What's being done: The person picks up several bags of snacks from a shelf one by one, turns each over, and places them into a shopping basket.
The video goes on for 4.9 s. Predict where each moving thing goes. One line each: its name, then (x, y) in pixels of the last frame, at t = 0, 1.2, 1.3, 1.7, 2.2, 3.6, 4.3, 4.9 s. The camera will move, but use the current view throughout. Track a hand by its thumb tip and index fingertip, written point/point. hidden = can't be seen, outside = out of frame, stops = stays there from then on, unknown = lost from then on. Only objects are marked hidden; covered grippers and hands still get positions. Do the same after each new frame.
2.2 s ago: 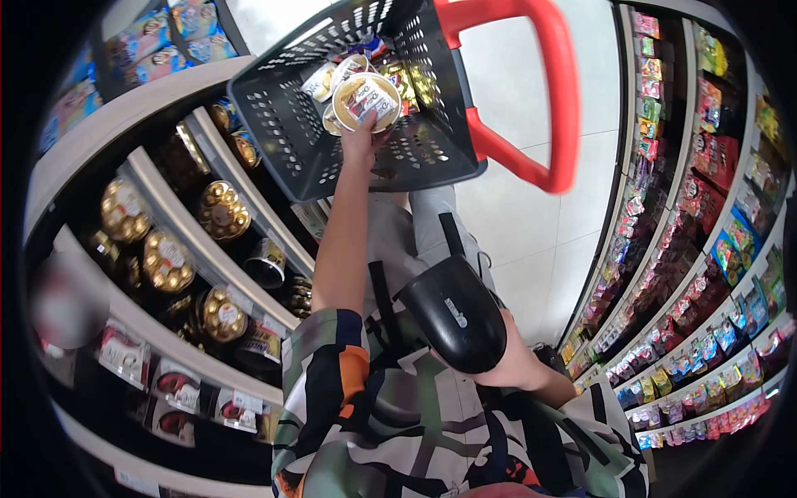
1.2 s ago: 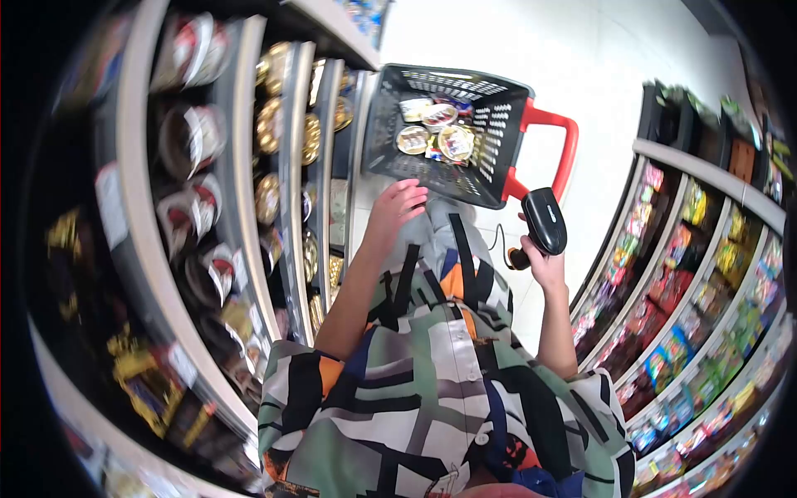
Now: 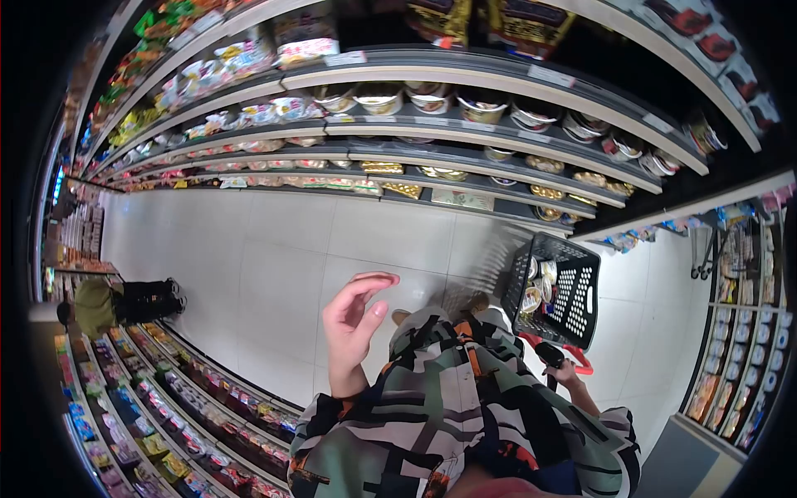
black shopping basket with red handle: (555, 290) (460, 301) (449, 298) (422, 274) (351, 243) (261, 229) stops
black handheld barcode scanner: (549, 355) (450, 281) (434, 268) (385, 232) (281, 216) (210, 201) (185, 197) (125, 180)
yellow and white panda snack bag: hidden (143, 114) (143, 114) (143, 114) (143, 114) (143, 114) (140, 123) (136, 172)
left hand: (387, 306)/(387, 284) (173, 252)/(171, 241) (169, 244)/(167, 234) (144, 240)/(145, 233) (127, 227)/(129, 221) (132, 136)/(124, 132) (139, 135)/(134, 130) (129, 170)/(142, 162)
right hand: (547, 371)/(548, 364) (440, 287)/(441, 290) (423, 273)/(424, 276) (372, 242)/(379, 243) (275, 228)/(282, 229) (204, 210)/(210, 207) (180, 203)/(188, 194) (123, 189)/(127, 179)

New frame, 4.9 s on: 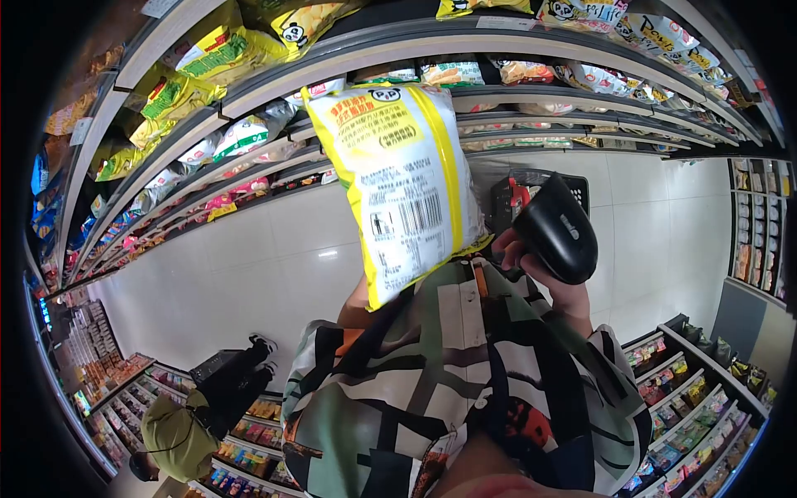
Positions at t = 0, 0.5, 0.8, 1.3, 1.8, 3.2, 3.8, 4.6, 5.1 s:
black handheld barcode scanner: (558, 229) (542, 224) (552, 226) (578, 265) (581, 257) (584, 294) (598, 289) (542, 178) (515, 189)
yellow and white panda snack bag: (396, 187) (443, 186) (443, 187) (435, 145) (429, 138) (539, 221) (522, 235) stops
left hand: (377, 187)/(406, 151) (433, 177)/(444, 161) (416, 166)/(443, 153) (450, 142)/(442, 121) (461, 141)/(448, 121) (564, 232)/(578, 220) (584, 225)/(587, 218) (424, 136)/(421, 125) (414, 80)/(405, 73)
right hand: (520, 263)/(515, 221) (509, 261)/(525, 208) (521, 262)/(538, 209) (566, 308)/(564, 276) (570, 294)/(569, 264) (580, 288)/(577, 288) (581, 286)/(583, 282) (517, 219)/(516, 198) (486, 232)/(493, 184)

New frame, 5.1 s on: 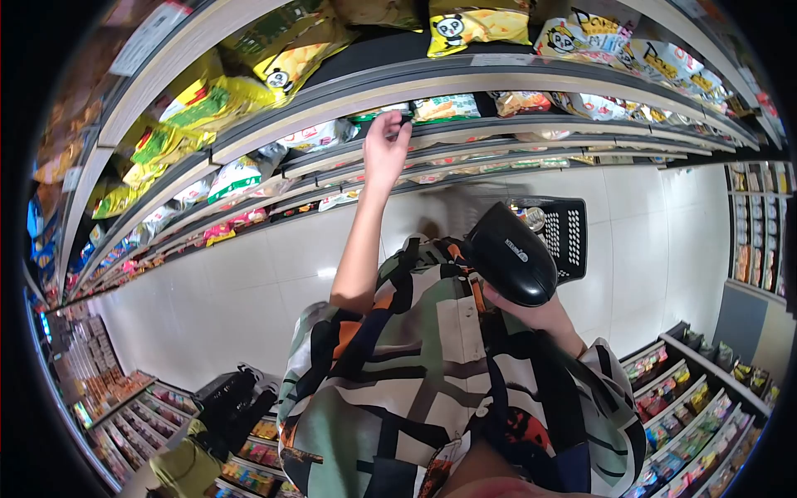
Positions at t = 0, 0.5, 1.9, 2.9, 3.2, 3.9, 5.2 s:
black handheld barcode scanner: (512, 254) (552, 272) (518, 278) (576, 312) (598, 324) (604, 355) (620, 302)
white and green panda snack bag: (446, 108) (472, 108) (448, 200) (528, 160) (564, 180) (601, 249) (557, 228)
left hand: (409, 125)/(400, 115) (483, 92)/(460, 68) (413, 233)/(439, 205) (527, 173)/(539, 159) (562, 193)/(569, 180) (614, 259)/(613, 246) (582, 216)/(582, 206)
right hand: (483, 299)/(490, 248) (508, 298)/(519, 269) (498, 309)/(510, 269) (555, 342)/(567, 322) (574, 352)/(594, 321) (595, 359)/(600, 353) (605, 314)/(609, 302)

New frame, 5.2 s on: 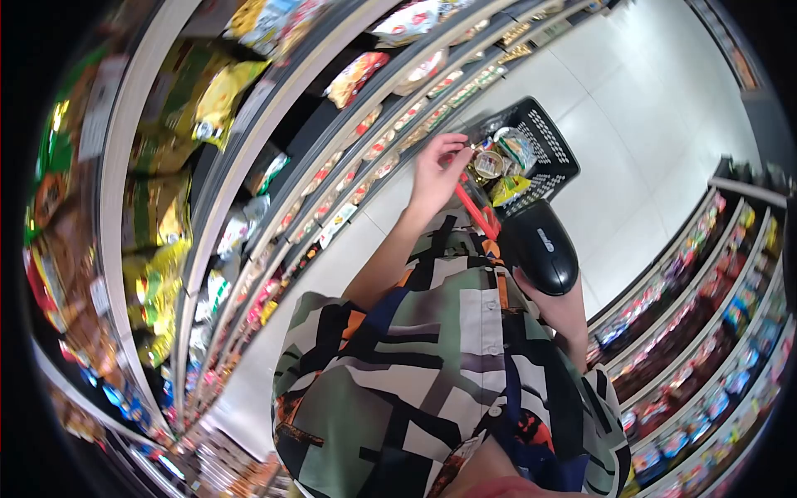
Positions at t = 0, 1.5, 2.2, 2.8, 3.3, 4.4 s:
black handheld barcode scanner: (539, 248) (487, 213) (526, 225) (546, 261) (518, 276) (556, 297)
white and red panda snack bag: (356, 77) (365, 79) (437, 157) (476, 169) (435, 112) (519, 124)
left hand: (467, 153)/(464, 141) (344, 74)/(322, 70) (378, 170)/(426, 149) (437, 163)/(459, 149) (411, 111)/(432, 100) (512, 114)/(519, 110)
right hand: (516, 276)/(524, 255) (459, 246)/(468, 226) (488, 256)/(494, 231) (509, 285)/(540, 243) (490, 309)/(499, 287) (517, 334)/(559, 305)

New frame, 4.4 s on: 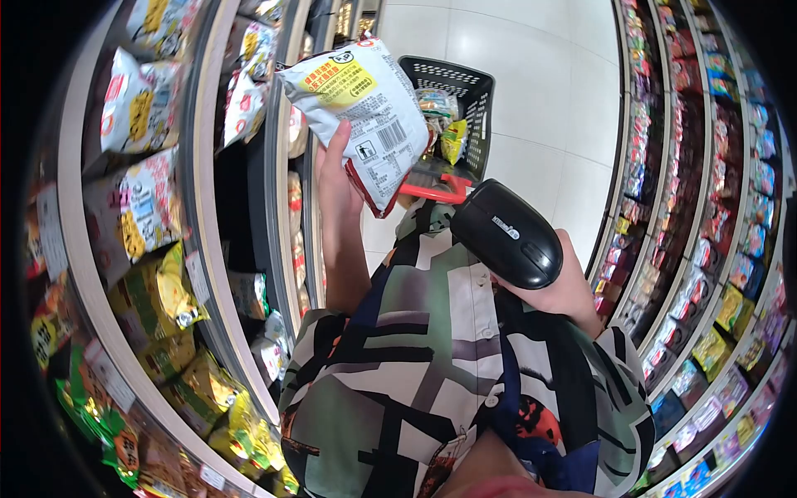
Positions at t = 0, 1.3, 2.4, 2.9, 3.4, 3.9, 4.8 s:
black handheld barcode scanner: (507, 234) (520, 231) (404, 270) (396, 274) (439, 247) (414, 262) (462, 259)
white and red panda snack bag: (361, 120) (418, 135) stops
white Power's Life snack bag: (141, 207) (141, 207) (129, 217) (146, 262) (261, 282) (277, 269) (327, 191)
left hand: (340, 124)/(351, 108) (327, 150)/(321, 137) (121, 236)/(126, 261) (117, 309)/(126, 303) (238, 298)/(243, 262) (256, 298)/(262, 260) (284, 203)/(306, 168)
right hand: (497, 292)/(515, 240) (493, 272)/(491, 257) (415, 318)/(404, 301) (407, 318)/(395, 299) (454, 306)/(434, 273) (435, 323)/(424, 268) (468, 308)/(458, 284)

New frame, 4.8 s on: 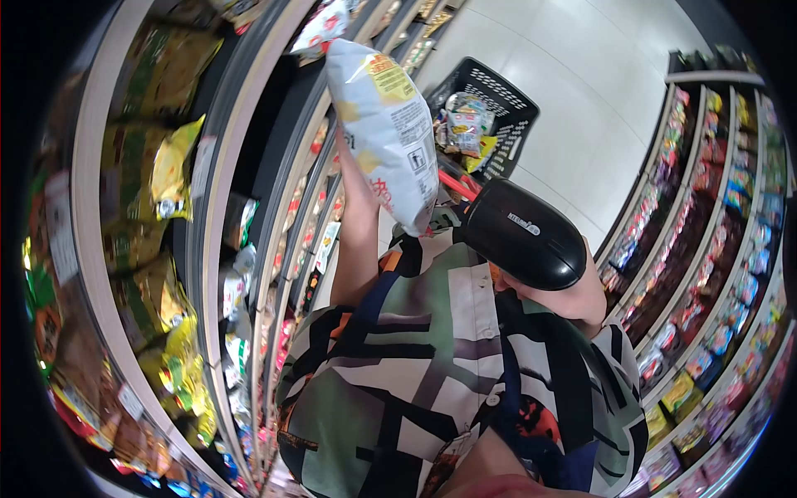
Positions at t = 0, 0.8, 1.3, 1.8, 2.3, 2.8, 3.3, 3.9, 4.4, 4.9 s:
black shopping basket with red handle: (479, 122) (479, 122) (479, 122) (479, 122) (482, 104) (477, 103) (454, 139) (409, 191) (388, 245) (359, 296)
black handheld barcode scanner: (521, 234) (584, 264) (583, 246) (485, 184) (438, 127) (436, 108) (406, 186) (356, 248) (342, 311) (308, 349)
white Power's Life snack bag: (384, 134) (490, 136) (477, 117) stops
left hand: (339, 125)/(371, 106) (482, 118)/(475, 123) (474, 97)/(476, 97) (335, 187)/(342, 175) (287, 362)/(285, 352) (302, 407)/(301, 399) (284, 435)/(281, 428) (310, 467)/(308, 462) (290, 473)/(288, 470) (269, 472)/(267, 469)
right hand: (510, 283)/(508, 257) (556, 287)/(563, 267) (557, 276)/(561, 255) (473, 220)/(466, 206) (442, 143)/(440, 139) (444, 124)/(445, 123) (415, 198)/(420, 197) (365, 259)/(366, 255) (352, 320)/(354, 316) (316, 357)/(317, 353)

